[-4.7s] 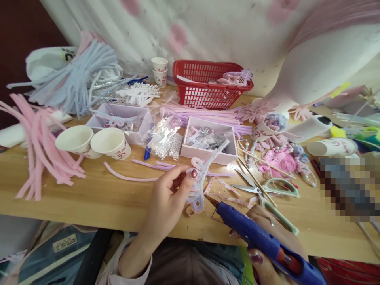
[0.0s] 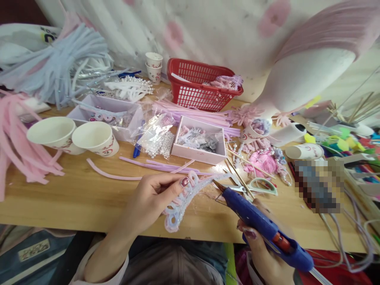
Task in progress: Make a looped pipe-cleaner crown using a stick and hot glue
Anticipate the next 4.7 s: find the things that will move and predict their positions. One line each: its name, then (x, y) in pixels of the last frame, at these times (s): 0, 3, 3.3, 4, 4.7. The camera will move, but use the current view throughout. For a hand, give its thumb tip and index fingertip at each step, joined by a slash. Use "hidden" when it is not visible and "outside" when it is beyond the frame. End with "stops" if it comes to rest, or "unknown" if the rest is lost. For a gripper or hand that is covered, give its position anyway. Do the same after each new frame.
looped pipe-cleaner crown piece: (185, 196) hidden (1, 218) (96, 189) (196, 199)
blue hot glue gun: (264, 227) (310, 206) stops
long pale pink pipe cleaner: (131, 179) (131, 179) (163, 173) (186, 190) (225, 218)
right hand: (240, 221)/(240, 230) (153, 185)/(138, 174) (118, 172)/(116, 172) unknown

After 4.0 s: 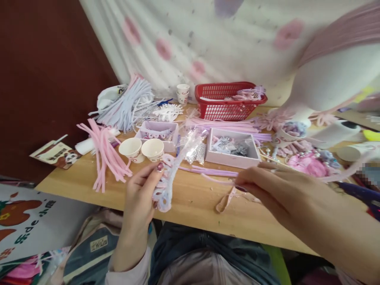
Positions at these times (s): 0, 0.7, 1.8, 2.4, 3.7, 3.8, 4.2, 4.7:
looped pipe-cleaner crown piece: (167, 180) (236, 198) (236, 202) (234, 202) (235, 197) (235, 196) (229, 195) (229, 196)
long pale pink pipe cleaner: (225, 191) (269, 216) (315, 180) (314, 178) (318, 180) stops
left hand: (166, 167)/(163, 165) (238, 187)/(246, 189) (241, 190)/(252, 191) (241, 187)/(250, 193) (238, 183)/(244, 183) (238, 183)/(244, 183) (230, 182)/(235, 180) (230, 182)/(236, 180)

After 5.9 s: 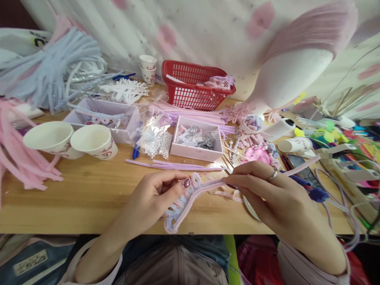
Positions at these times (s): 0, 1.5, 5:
looped pipe-cleaner crown piece: (185, 199) (177, 200) (166, 185)
long pale pink pipe cleaner: (224, 181) (216, 189) (197, 184)
wooden stick: (229, 162) (229, 162) (188, 183)
left hand: (186, 183)/(193, 179) (180, 183)/(182, 188) (150, 200)/(159, 199)
right hand: (241, 181)/(225, 184) (225, 189)/(219, 193) (203, 192)/(195, 197)

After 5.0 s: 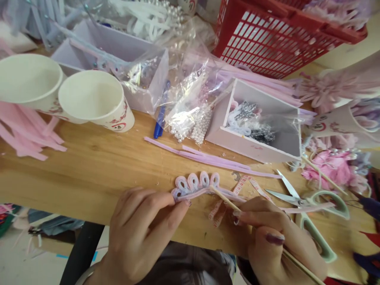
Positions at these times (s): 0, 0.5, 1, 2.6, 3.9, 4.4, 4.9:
looped pipe-cleaner crown piece: (196, 186) (195, 185) (195, 185) (196, 182) (196, 181) stops
long pale pink pipe cleaner: (249, 203) (255, 201) (259, 198) (242, 199) (250, 205) (246, 200) (247, 196)
wooden stick: (264, 233) (260, 231) (257, 230) (225, 233) hidden (226, 242) (220, 235)
left hand: (172, 202)/(185, 205) (171, 199)/(183, 198) (169, 196)/(181, 197) (171, 191)/(178, 193) (173, 191)/(179, 195) (175, 192)/(180, 195) (173, 193)/(182, 196)

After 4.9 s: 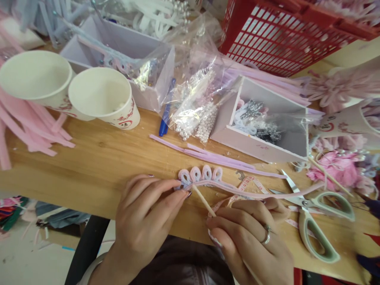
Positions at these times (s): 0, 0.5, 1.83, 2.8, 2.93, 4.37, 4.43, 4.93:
looped pipe-cleaner crown piece: (199, 177) (199, 177) (200, 181) (203, 181) (204, 181) (199, 184) stops
long pale pink pipe cleaner: (252, 196) (253, 195) (262, 207) (273, 205) (273, 205) (264, 210) stops
wooden stick: (227, 233) (224, 238) (252, 237) (246, 233) (244, 235) (278, 248) (310, 254) outside
left hand: (178, 190)/(187, 194) (176, 195)/(184, 202) (176, 193)/(191, 193) (198, 185)/(207, 189) (196, 186)/(207, 190) unknown
right hand: (219, 224)/(212, 227) (218, 221)/(206, 228) (249, 225)/(234, 230) (236, 223)/(236, 227) (234, 226)/(232, 228) (274, 254)/(283, 257) outside/(332, 278) unknown

